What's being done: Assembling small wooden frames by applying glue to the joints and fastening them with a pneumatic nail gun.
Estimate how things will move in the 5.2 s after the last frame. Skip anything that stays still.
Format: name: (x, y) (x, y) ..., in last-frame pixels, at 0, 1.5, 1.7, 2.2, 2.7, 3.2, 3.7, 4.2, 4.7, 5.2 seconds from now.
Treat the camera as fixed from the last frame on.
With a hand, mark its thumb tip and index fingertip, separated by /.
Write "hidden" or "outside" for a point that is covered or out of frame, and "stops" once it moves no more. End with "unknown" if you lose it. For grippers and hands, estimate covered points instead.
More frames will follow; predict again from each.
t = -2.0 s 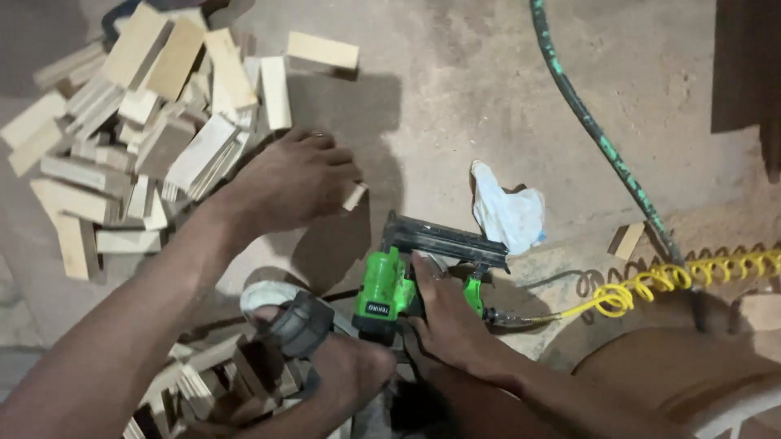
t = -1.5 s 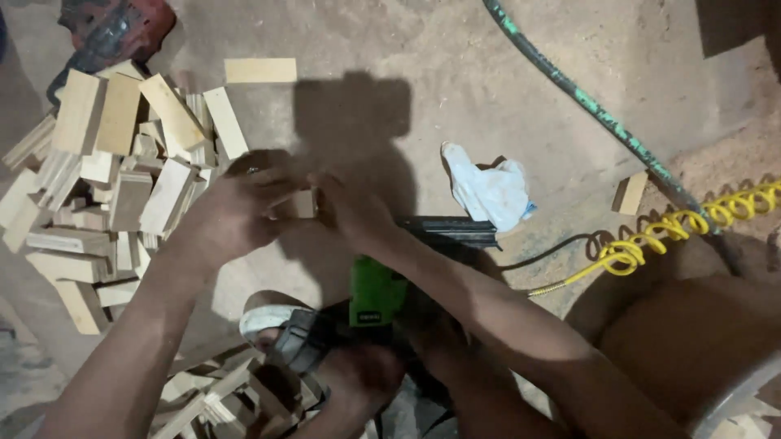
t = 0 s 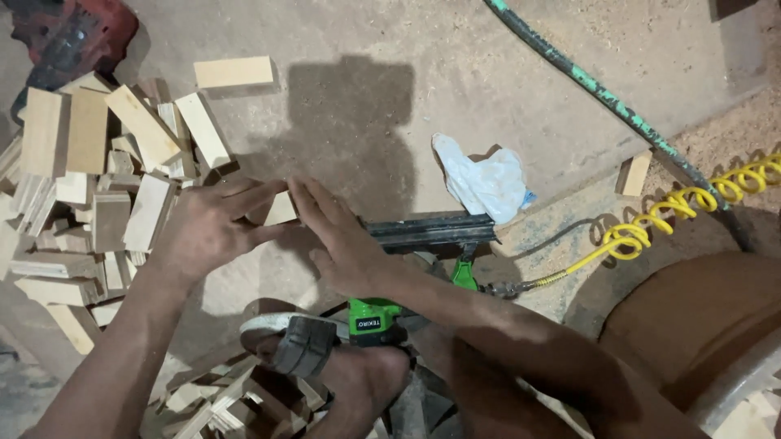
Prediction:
green pneumatic nail gun: (415, 268) (415, 268) (415, 268) (415, 268) (430, 202) (327, 212) (325, 186) (512, 106) (609, 102) (595, 119)
small plywood frame: (282, 209) (282, 209) (289, 204) (311, 197) (304, 188) (302, 197) (313, 190) (320, 168) (146, 387) outside
left hand: (287, 224)/(274, 197) (287, 223)/(279, 183) (291, 233)/(284, 176) (296, 230)/(267, 192) (236, 236)/(275, 176) (247, 235)/(252, 236) (266, 217)/(261, 230) (305, 207)/(317, 183) outside/(51, 418) (367, 387)/(383, 392)
right hand: (310, 247)/(289, 182) (312, 205)/(286, 187) (320, 228)/(307, 163) (423, 320)/(406, 254) (420, 290)/(409, 235) (313, 302)/(307, 238) (331, 277)/(316, 199) (498, 161)/(516, 112) (616, 151)/(634, 74) (617, 141)/(631, 71)

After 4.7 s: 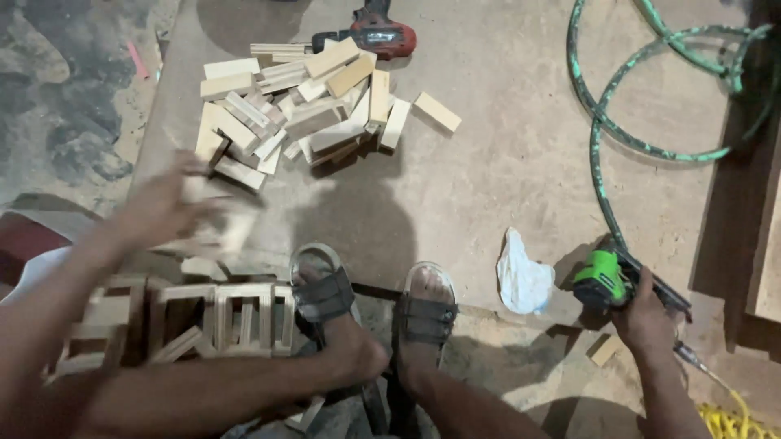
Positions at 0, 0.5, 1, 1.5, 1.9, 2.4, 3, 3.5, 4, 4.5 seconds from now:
white plastic glue bag: (524, 276) (524, 276) (514, 261) (521, 270) (479, 257) (452, 255) (510, 225) (515, 238) stops
small plywood frame: (222, 226) (78, 356) stops
short plywood block: hidden hidden hidden (349, 130) (367, 211) (398, 225) (389, 234) (442, 219) (448, 225) (441, 235)
short plywood block: hidden hidden hidden hidden (335, 177) (335, 177) (335, 177) (335, 177) (379, 213) (377, 223)
left hand: (220, 225)/(214, 185) (332, 365)/(338, 380) (209, 377)/(195, 358) (355, 143)/(344, 132) (362, 211)/(370, 199) (391, 233)/(409, 219) (376, 229)/(385, 222) (384, 220)/(384, 193) (364, 190)/(386, 200) (365, 195)/(397, 210)
right hand: (612, 309)/(644, 271) (616, 303)/(641, 270) (495, 258)/(529, 239) (514, 251)/(519, 240) (459, 250)/(458, 234) (435, 256)/(437, 235) (482, 222)/(508, 211) (431, 230)/(430, 224) (463, 224)/(444, 211) (458, 232)/(435, 220)

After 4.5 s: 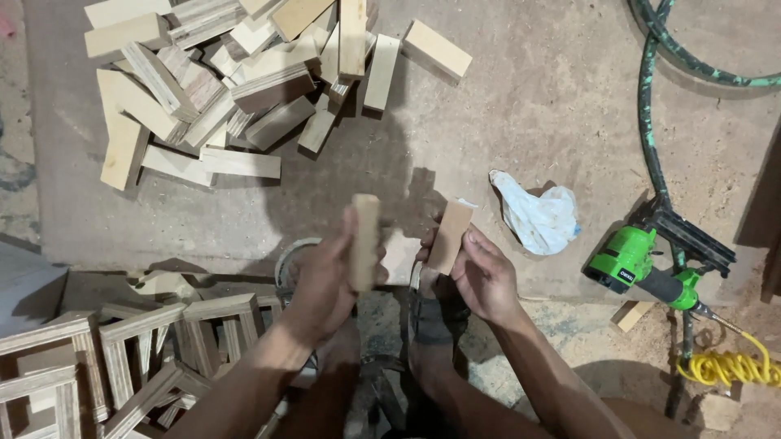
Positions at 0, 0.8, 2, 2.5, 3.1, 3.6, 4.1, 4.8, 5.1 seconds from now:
short plywood block: (449, 237) (447, 229) (426, 224) (424, 223) (421, 223) (420, 223) (425, 224) stops
short plywood block: (364, 241) (370, 223) (417, 213) (415, 214) stops
left hand: (341, 208)/(388, 215) (372, 207)/(373, 190) (418, 235)/(434, 192) (405, 236)/(429, 200) (405, 235)/(419, 202) (403, 232)/(414, 204) (406, 238)/(404, 217) (402, 230)/(406, 212) (407, 232)/(417, 205)
right hand: (471, 232)/(439, 214) (430, 247)/(457, 228) (418, 223)/(419, 191) (417, 223)/(415, 191) (415, 224)/(409, 193) (417, 225)/(410, 195) (419, 225)/(415, 195) (425, 225)/(418, 191) (431, 224)/(424, 194)

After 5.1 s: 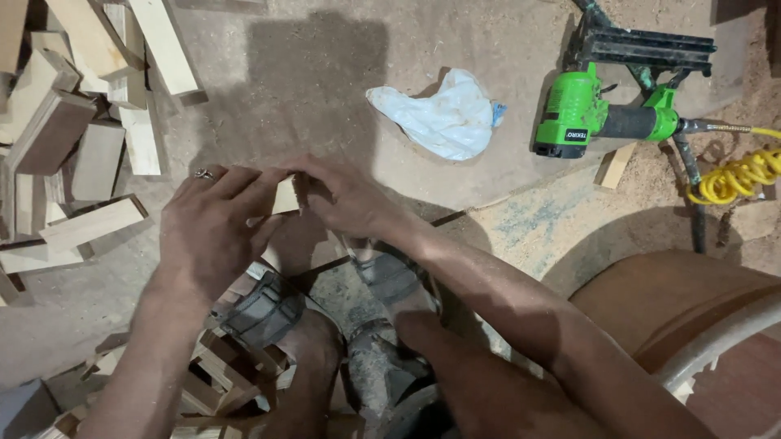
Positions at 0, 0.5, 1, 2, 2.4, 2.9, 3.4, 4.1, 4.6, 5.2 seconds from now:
green pneumatic nail gun: (613, 100) (613, 100) (613, 100) (413, 200) (352, 205) (322, 206) (297, 213) (274, 218) (545, 85) (534, 115)
short plywood block: (305, 195) (290, 197) (111, 277) hidden hidden hidden hidden hidden hidden outside
short plywood block: (286, 196) (288, 195) (271, 205) (237, 240) (218, 250) hidden hidden (220, 242) (73, 284) (177, 234)
left hand: (282, 216)/(275, 182) (288, 218)/(275, 198) (279, 208)/(281, 191) (288, 201)/(291, 215) (274, 191)/(289, 224) (278, 193)/(295, 227) (285, 203)/(300, 224) (272, 199)/(285, 201) (174, 205)/(186, 179) (218, 180)/(226, 186)
right hand: (313, 191)/(278, 165) (311, 191)/(279, 165) (566, 180)/(604, 110) (460, 263)/(418, 204) (416, 256)/(398, 208) (409, 249)/(385, 201) (402, 238)/(374, 177) (423, 233)/(388, 180) (565, 91)/(602, 61) (556, 123)/(601, 62)

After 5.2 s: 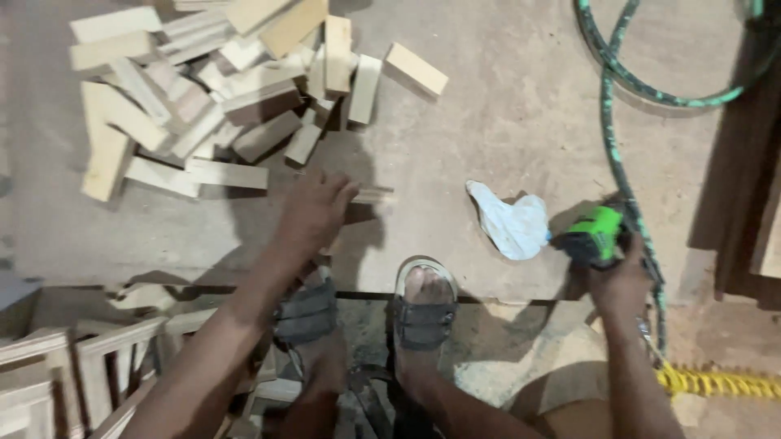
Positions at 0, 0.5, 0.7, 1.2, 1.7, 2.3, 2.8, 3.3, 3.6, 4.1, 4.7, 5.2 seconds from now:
green pneumatic nail gun: (607, 244) (639, 235) (644, 243) stops
white plastic glue bag: (511, 223) (511, 223) (495, 248) hidden hidden (472, 255) (487, 201) (516, 221) stops
short plywood block: (372, 195) (390, 251) (390, 251) (390, 251) (390, 251) (390, 251) (390, 251) (390, 251) (390, 251) (457, 249) (484, 231) hidden
short plywood block: (338, 210) (327, 204) (327, 204) (327, 204) (327, 204) (327, 204) (327, 204) (327, 204) (335, 209) (359, 212) (414, 219) (420, 222)
short plywood block: (267, 135) (269, 133) hidden hidden hidden (380, 245) (364, 232) (413, 261) (454, 266) (451, 237) (404, 230) (407, 229)
left hand: (352, 187)/(348, 193) (332, 158)/(305, 130) (307, 208)/(310, 186) (302, 250)/(298, 237) (176, 116)/(172, 90) (371, 268)/(394, 237) (349, 245)/(387, 225) (402, 262)/(417, 238) (298, 263)/(351, 221) (373, 223)/(363, 180) (411, 251)/(405, 212) (405, 247)/(414, 213)
right hand: (588, 259)/(632, 232) (567, 235)/(595, 203) (477, 259)/(491, 222) unknown

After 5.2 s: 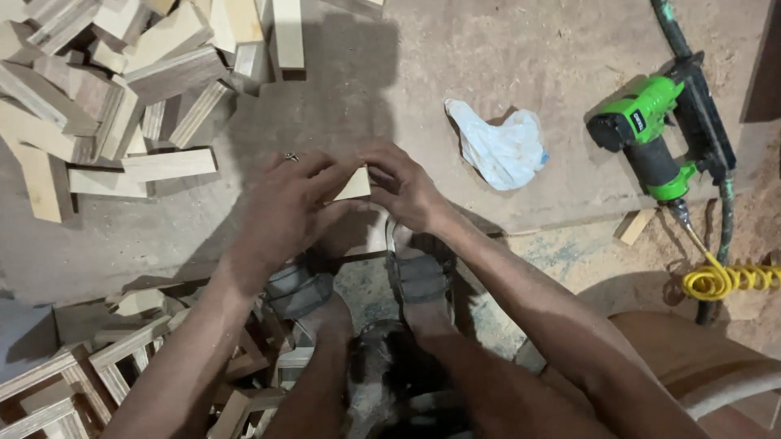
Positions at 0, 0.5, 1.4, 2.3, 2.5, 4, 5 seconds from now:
green pneumatic nail gun: (659, 132) (659, 132) (659, 132) (659, 132) (659, 132) (660, 132) (453, 204)
short plywood block: (354, 184) (371, 179) (379, 182) (380, 185) (381, 184) hidden hidden
right hand: (363, 192)/(352, 156) (368, 186)/(354, 153) (375, 192)/(362, 158) (376, 190)/(365, 158) (376, 189)/(366, 156) (633, 198)/(700, 148) (484, 305)/(508, 290)

